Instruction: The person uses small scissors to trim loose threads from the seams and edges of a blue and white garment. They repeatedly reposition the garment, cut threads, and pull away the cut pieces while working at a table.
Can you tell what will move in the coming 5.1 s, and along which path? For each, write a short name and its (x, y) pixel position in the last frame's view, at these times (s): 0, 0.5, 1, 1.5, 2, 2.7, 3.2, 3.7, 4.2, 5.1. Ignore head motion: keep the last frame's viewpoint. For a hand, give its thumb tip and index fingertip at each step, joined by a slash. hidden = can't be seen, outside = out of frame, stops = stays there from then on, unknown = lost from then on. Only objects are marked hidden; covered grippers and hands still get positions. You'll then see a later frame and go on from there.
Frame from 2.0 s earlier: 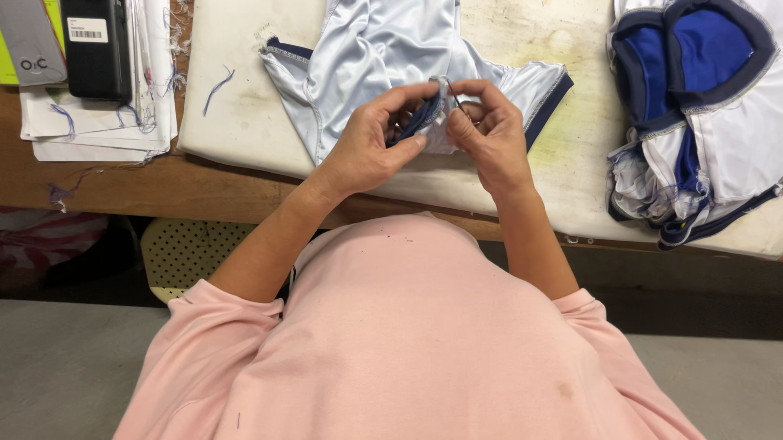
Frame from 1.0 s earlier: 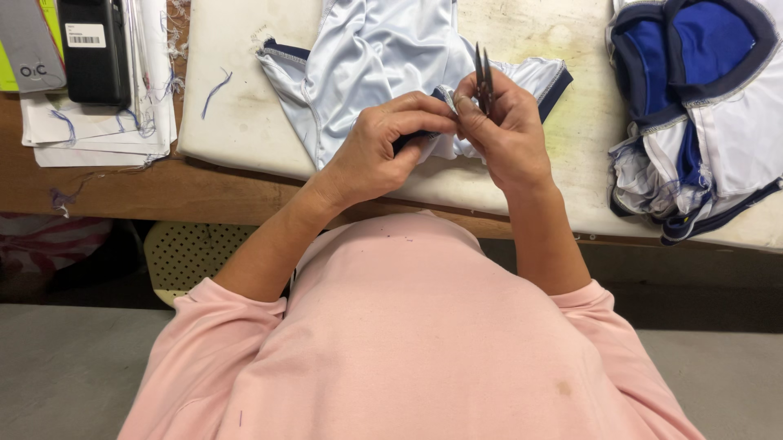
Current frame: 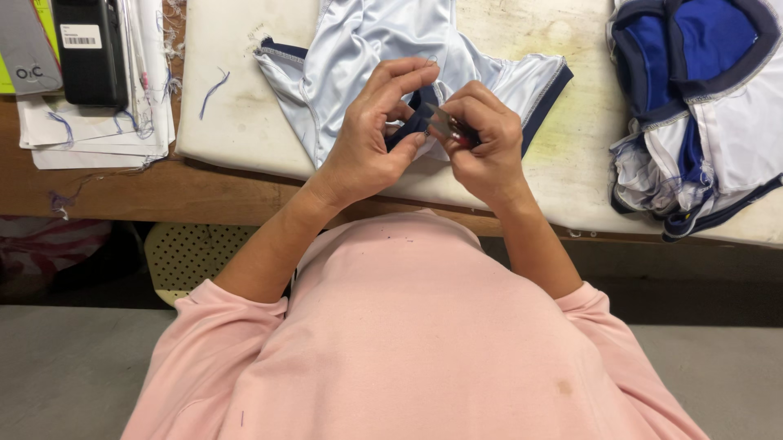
light blue garment with navy trim: (394, 61) (393, 67) (398, 63) (399, 68) (399, 70) (406, 71) (404, 74) (404, 78) (404, 69) (433, 85)
small dark thread snips: (455, 126) (499, 82) (479, 127) (486, 135) (496, 134) (520, 113) (488, 111) (493, 108) (476, 130) (653, 46)
left hand: (420, 139)/(437, 75) (414, 143)/(451, 129) (419, 140)/(455, 100) (425, 152)/(471, 121) (426, 160)/(474, 128) (419, 163)/(470, 114) (415, 161)/(456, 123) (445, 152)/(461, 139) (438, 140)/(456, 114) (404, 126)/(419, 109)
right hand: (434, 127)/(440, 123) (461, 94)/(463, 99) (463, 140)/(481, 129) (470, 136)/(489, 128) (477, 143)/(498, 145) (484, 146)/(484, 122) (467, 131)/(473, 129) (468, 119)/(474, 118) (467, 134)/(471, 136) (626, 68)/(599, 78)

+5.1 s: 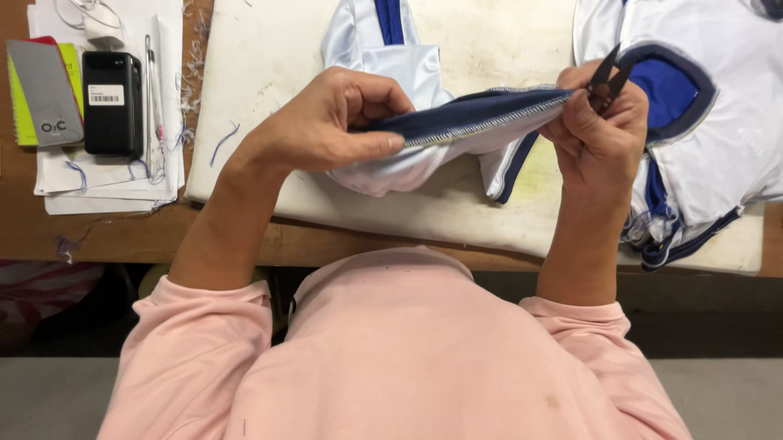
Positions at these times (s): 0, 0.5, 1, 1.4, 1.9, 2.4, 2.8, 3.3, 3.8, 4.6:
light blue garment with navy trim: (422, 116) (478, 122) (437, 120) (414, 125) (424, 133) (420, 126) (421, 127) (413, 124) (419, 135) (450, 131)
small dark thread snips: (606, 83) outside (538, 128) (476, 153) (468, 91) (466, 108) (453, 122) (467, 109) (456, 136) (582, 80)
left hand: (397, 150)/(410, 136) (407, 124)/(387, 138) (407, 111)/(456, 60) (423, 105)/(395, 33) (432, 136)/(427, 107) (427, 110)/(441, 108) (434, 124)/(445, 119) (440, 113)/(451, 104) (428, 101)/(427, 81) (378, 134)/(389, 123)
right hand: (586, 101)/(565, 110) (768, 12)/(737, 48) (499, 134)/(507, 143) (436, 148)/(447, 128) (443, 106)/(451, 114) (472, 106)/(454, 131) (463, 121)/(453, 145) (454, 123)/(450, 121) (428, 141)/(435, 122) (564, 97)/(560, 94)

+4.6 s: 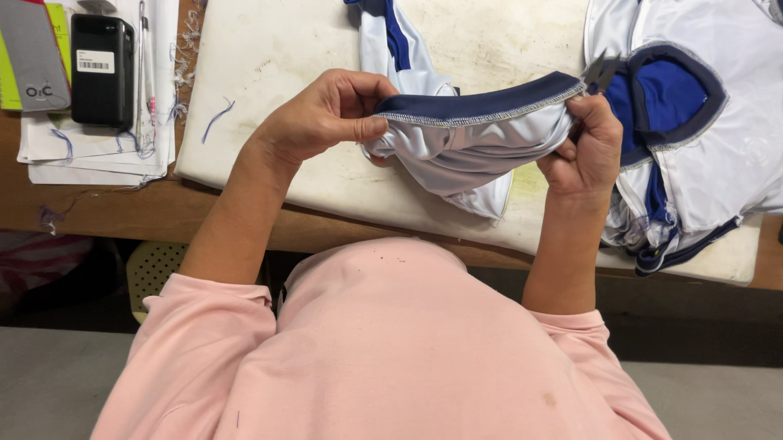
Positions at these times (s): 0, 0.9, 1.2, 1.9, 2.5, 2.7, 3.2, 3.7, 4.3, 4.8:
light blue garment with navy trim: (459, 128) (453, 109) (433, 131) (401, 101) (395, 100) (399, 93) (393, 91) (391, 88) (392, 91) (394, 100)
small dark thread snips: (595, 83) (523, 186) (574, 173) (504, 148) (586, 180) (492, 185) (477, 186) (482, 171) (496, 172) (502, 147)
left hand: (385, 129)/(397, 118) (425, 108)/(427, 93) (401, 73)/(388, 51) (459, 153)/(457, 149) (455, 149)/(453, 156) (459, 147)/(458, 153) (464, 151)/(462, 156) (464, 155)/(461, 158) (453, 154)/(449, 158) (400, 187)/(415, 126)
right hand: (575, 99)/(571, 96) (497, 178)/(497, 179) (555, 175)/(541, 189) (487, 138)/(487, 154) (649, 180)/(588, 166) (514, 167)/(478, 186) (492, 170)/(465, 199) (479, 172)/(461, 192) (497, 173)/(487, 188) (477, 148)/(481, 142)

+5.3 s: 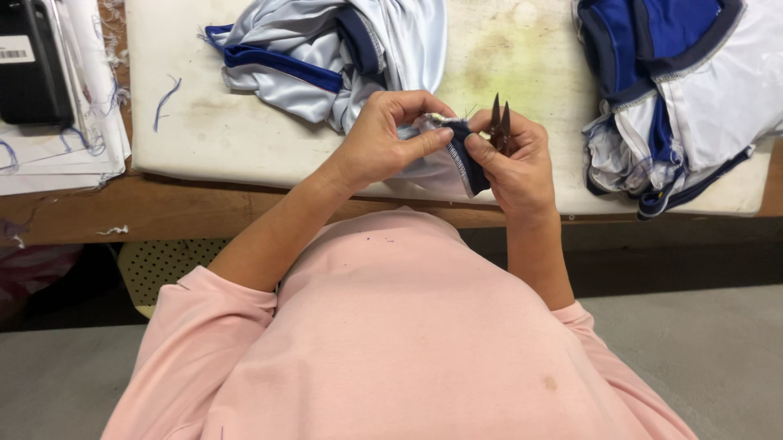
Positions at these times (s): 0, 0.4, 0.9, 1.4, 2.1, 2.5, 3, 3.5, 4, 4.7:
light blue garment with navy trim: (361, 71) (357, 67) (358, 67) (360, 63) (357, 60) (355, 61) (356, 61) (352, 60) (351, 60) (347, 53)
small dark thread snips: (500, 127) (510, 92) (453, 126) (448, 117) (447, 111) (477, 114) (485, 110) (453, 119) (450, 112) (456, 118)
left hand: (451, 136)/(456, 123) (446, 135)/(452, 127) (427, 125)/(441, 112) (427, 123)/(440, 112) (425, 116)/(439, 102) (430, 121)/(430, 96) (424, 118)/(436, 102) (425, 122)/(434, 116) (425, 119)/(434, 110) (407, 110)/(409, 85)
right hand: (475, 133)/(474, 120) (475, 108)/(466, 106) (466, 119)/(452, 147) (463, 115)/(455, 148) (455, 110)/(456, 140) (449, 121)/(451, 120) (458, 113)/(466, 102) (446, 126)/(471, 117) (453, 113)/(475, 109) (424, 123)/(435, 117)

